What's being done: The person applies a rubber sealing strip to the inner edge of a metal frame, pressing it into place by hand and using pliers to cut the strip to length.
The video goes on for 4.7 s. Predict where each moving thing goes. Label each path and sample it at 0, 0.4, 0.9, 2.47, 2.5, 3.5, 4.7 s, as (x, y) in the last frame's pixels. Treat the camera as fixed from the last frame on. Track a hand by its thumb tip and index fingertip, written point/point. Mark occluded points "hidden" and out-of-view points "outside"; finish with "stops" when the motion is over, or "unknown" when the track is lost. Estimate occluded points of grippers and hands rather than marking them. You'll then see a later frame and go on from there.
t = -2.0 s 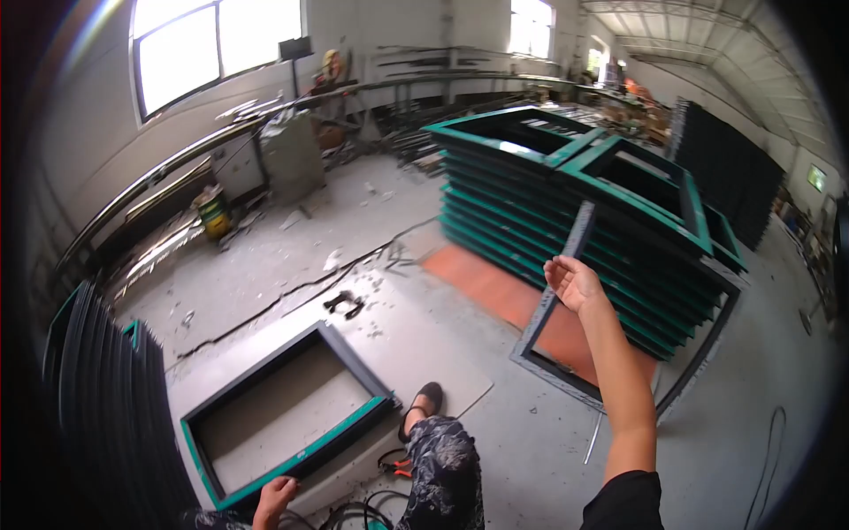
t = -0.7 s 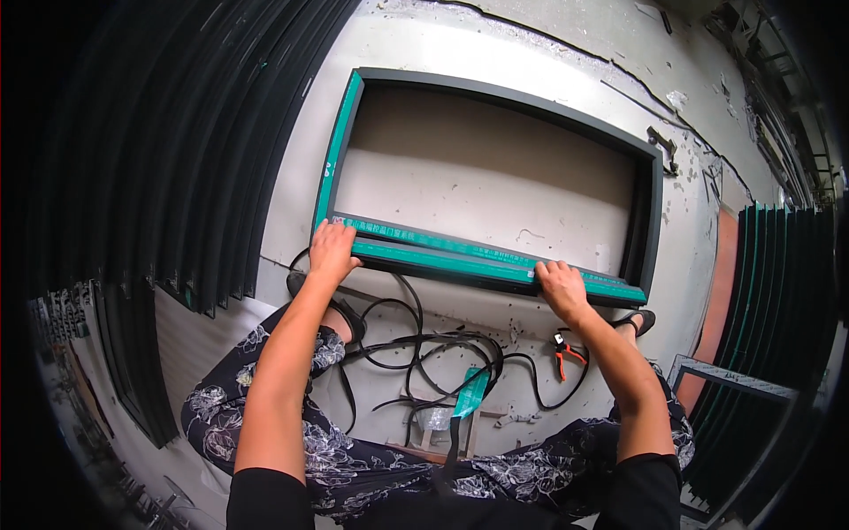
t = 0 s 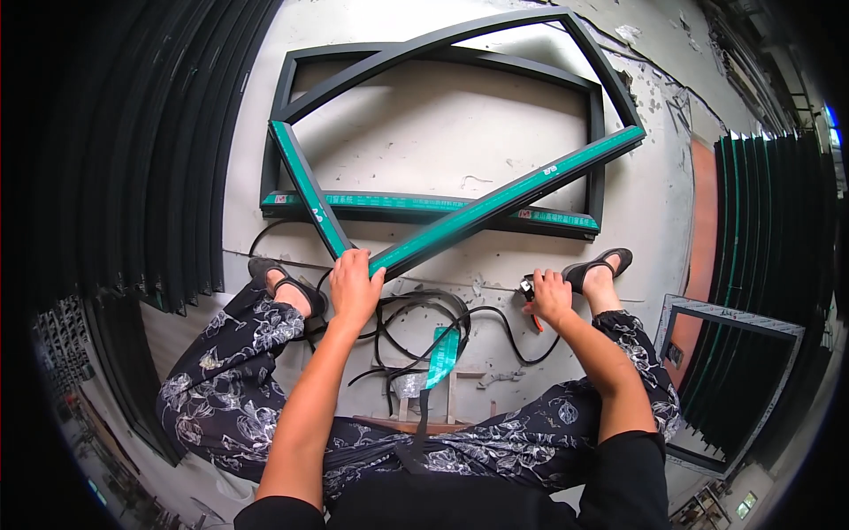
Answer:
orange-handled pliers: (533, 302) (532, 299) (432, 364) outside outside (377, 489) (380, 412)
long black rubber sealing strip: (422, 331) (395, 321) (398, 310) (337, 286) (336, 285) (379, 323) (357, 293)
left hand: (383, 272)/(370, 256) (420, 337)/(409, 325) (391, 327)/(388, 313) (281, 423)/(310, 404) (274, 418)/(304, 401) (337, 441)/(333, 434) (317, 407)/(320, 389)
right hand: (528, 308)/(540, 277) (523, 302)/(531, 287) (434, 297)/(431, 287) (428, 434)/(382, 408) (415, 439)/(372, 411) (398, 446)/(375, 412) (414, 424)/(385, 373)

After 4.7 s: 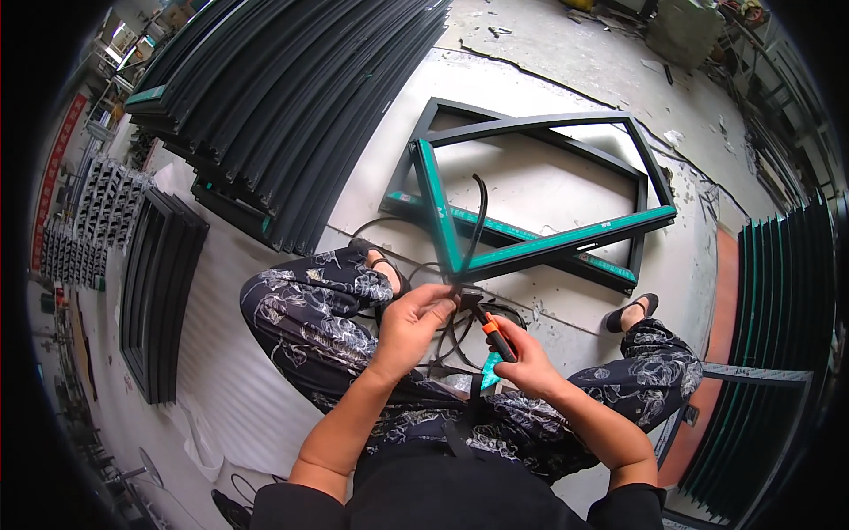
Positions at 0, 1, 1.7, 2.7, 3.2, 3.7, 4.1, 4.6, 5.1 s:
orange-handled pliers: (490, 327) (488, 334) (490, 324) (559, 294) stops
long black rubber sealing strip: (458, 282) (457, 292) (451, 287) (439, 290) (443, 305) (445, 312) (446, 312) (449, 315) (453, 313)
left hand: (449, 303)/(455, 292) (443, 308)/(445, 294) (439, 301)/(440, 288) (426, 278)/(423, 274) (427, 273)/(426, 273) (433, 283)/(433, 278) (434, 284)/(433, 279) (436, 287)/(435, 284) (446, 294)/(446, 295)
right hand: (498, 365)/(489, 316) (501, 370)/(488, 320) (507, 347)/(503, 314) (464, 310)/(470, 294) (445, 311)/(444, 317) (449, 316)/(446, 322) (451, 315)/(448, 321) (455, 318)/(451, 325) (461, 314)/(457, 322)

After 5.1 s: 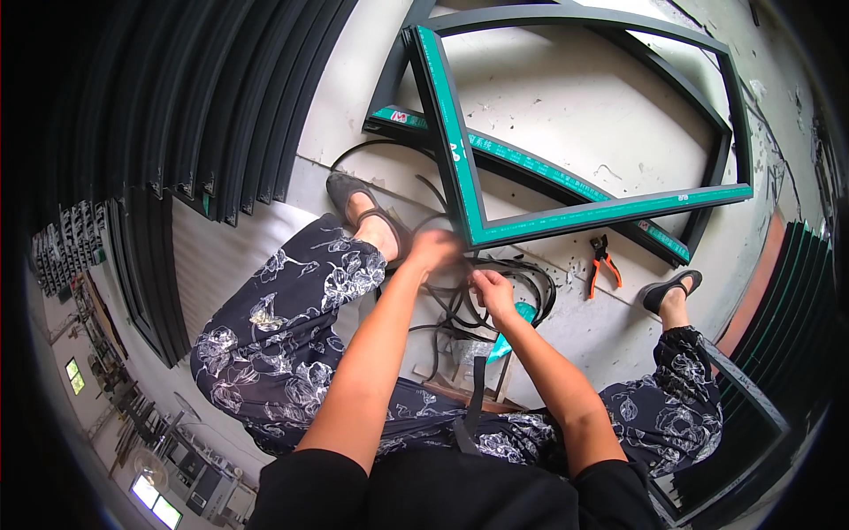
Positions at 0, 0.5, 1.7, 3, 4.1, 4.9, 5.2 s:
long black rubber sealing strip: (466, 265) (470, 262) (471, 261) (473, 261) (479, 262) (494, 261) (496, 259)
left hand: (457, 238)/(457, 238) (461, 247)/(460, 246) (439, 163)/(430, 161) (449, 205)/(454, 207) (457, 235)/(463, 236) (468, 249)/(469, 248) (469, 249)/(470, 245)
right hand: (476, 270)/(470, 278) (480, 267)/(479, 270) (481, 270)/(481, 272) (484, 269)/(482, 271) (487, 273)/(490, 268) (510, 249)/(517, 247) (509, 247)/(516, 245)

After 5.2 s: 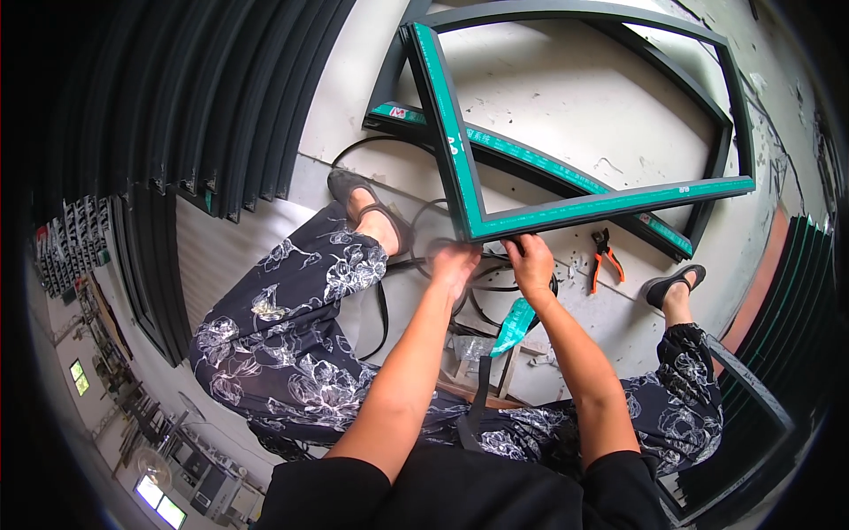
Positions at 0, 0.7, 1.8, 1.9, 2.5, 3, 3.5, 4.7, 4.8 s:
dark metal window frame with green tape: (624, 201) (624, 201) (556, 197) (541, 202) (539, 186) (544, 193) stops
long black rubber sealing strip: (494, 254) (523, 253) (528, 203) (512, 206) (504, 200) (541, 220) (566, 227) (585, 236) (587, 233)
left hand: (467, 244)/(468, 241) (474, 245)/(470, 238) (388, 178)/(388, 166) (373, 177)/(376, 165) (396, 170)/(396, 159) (397, 169)/(397, 161) (398, 168)/(399, 160) (445, 194)/(445, 181) (444, 188)/(444, 178)
right hand: (507, 242)/(514, 240) (564, 270)/(566, 259) (590, 210)/(612, 208) (572, 216)/(595, 214) (600, 226)/(601, 214) (701, 313)/(705, 302) (723, 315)/(726, 318) (703, 302)/(702, 300) (702, 299)/(701, 297)

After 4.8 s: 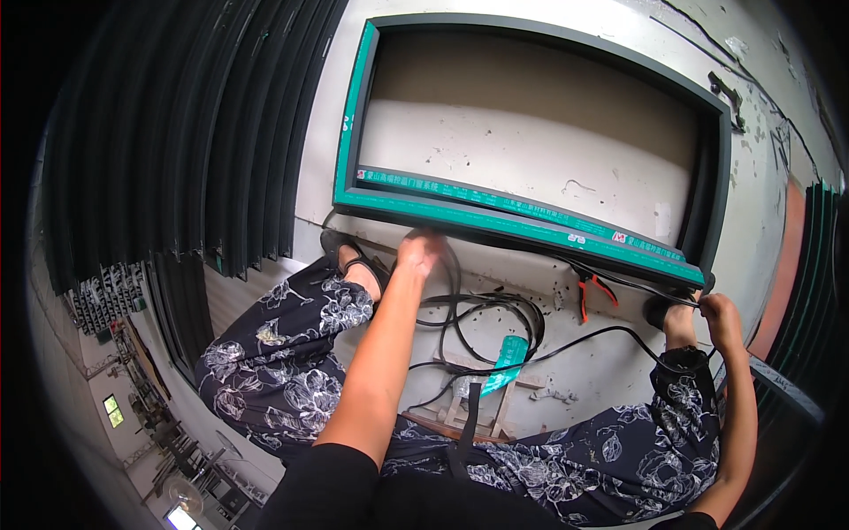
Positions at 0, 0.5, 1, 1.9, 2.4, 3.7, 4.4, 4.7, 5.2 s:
long black rubber sealing strip: (564, 261) (567, 270) (568, 272) (573, 275) (573, 272) (543, 265) (568, 274) (569, 274) (577, 275)
left hand: (429, 236)/(429, 227) (438, 238)/(437, 227) (441, 241)/(442, 231) (462, 244)/(462, 233) (477, 245)/(477, 233) (394, 233)/(394, 226) (448, 253)/(456, 249) (483, 254)/(483, 247) (480, 255)/(480, 241)
right hand: (704, 308)/(703, 307) (696, 310)/(696, 312) (691, 309)/(690, 309) (684, 314)/(682, 312) (675, 312)/(674, 306) (683, 299)/(680, 297) (678, 301)/(677, 302) (683, 305)/(682, 307) (676, 305)/(674, 304)

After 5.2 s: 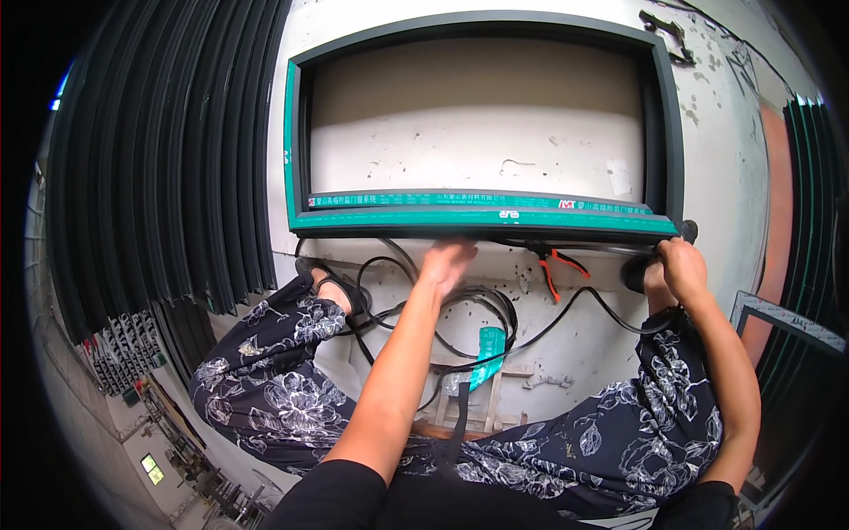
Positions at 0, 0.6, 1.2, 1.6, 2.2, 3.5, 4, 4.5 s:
dark metal window frame with green tape: (480, 216) (480, 216) (480, 216) (480, 216) (480, 216) (464, 222) (411, 217) (365, 155)
long black rubber sealing strip: (550, 245) (557, 243) (556, 273) (563, 256) (551, 250) (588, 232) (510, 281) (428, 231)
left hand: (453, 245)/(451, 231) (473, 240)/(468, 229) (478, 241)/(473, 229) (478, 243)/(475, 232) (446, 244)/(445, 235) (463, 245)/(457, 226) (402, 235)/(408, 228) (394, 225)/(405, 226)
right hand: (665, 256)/(663, 255) (663, 254)/(661, 252) (637, 290)/(635, 285) (647, 249)/(650, 271) (646, 238)/(648, 260) (635, 227)/(644, 219) (576, 284)/(584, 286) (446, 247)/(458, 248)

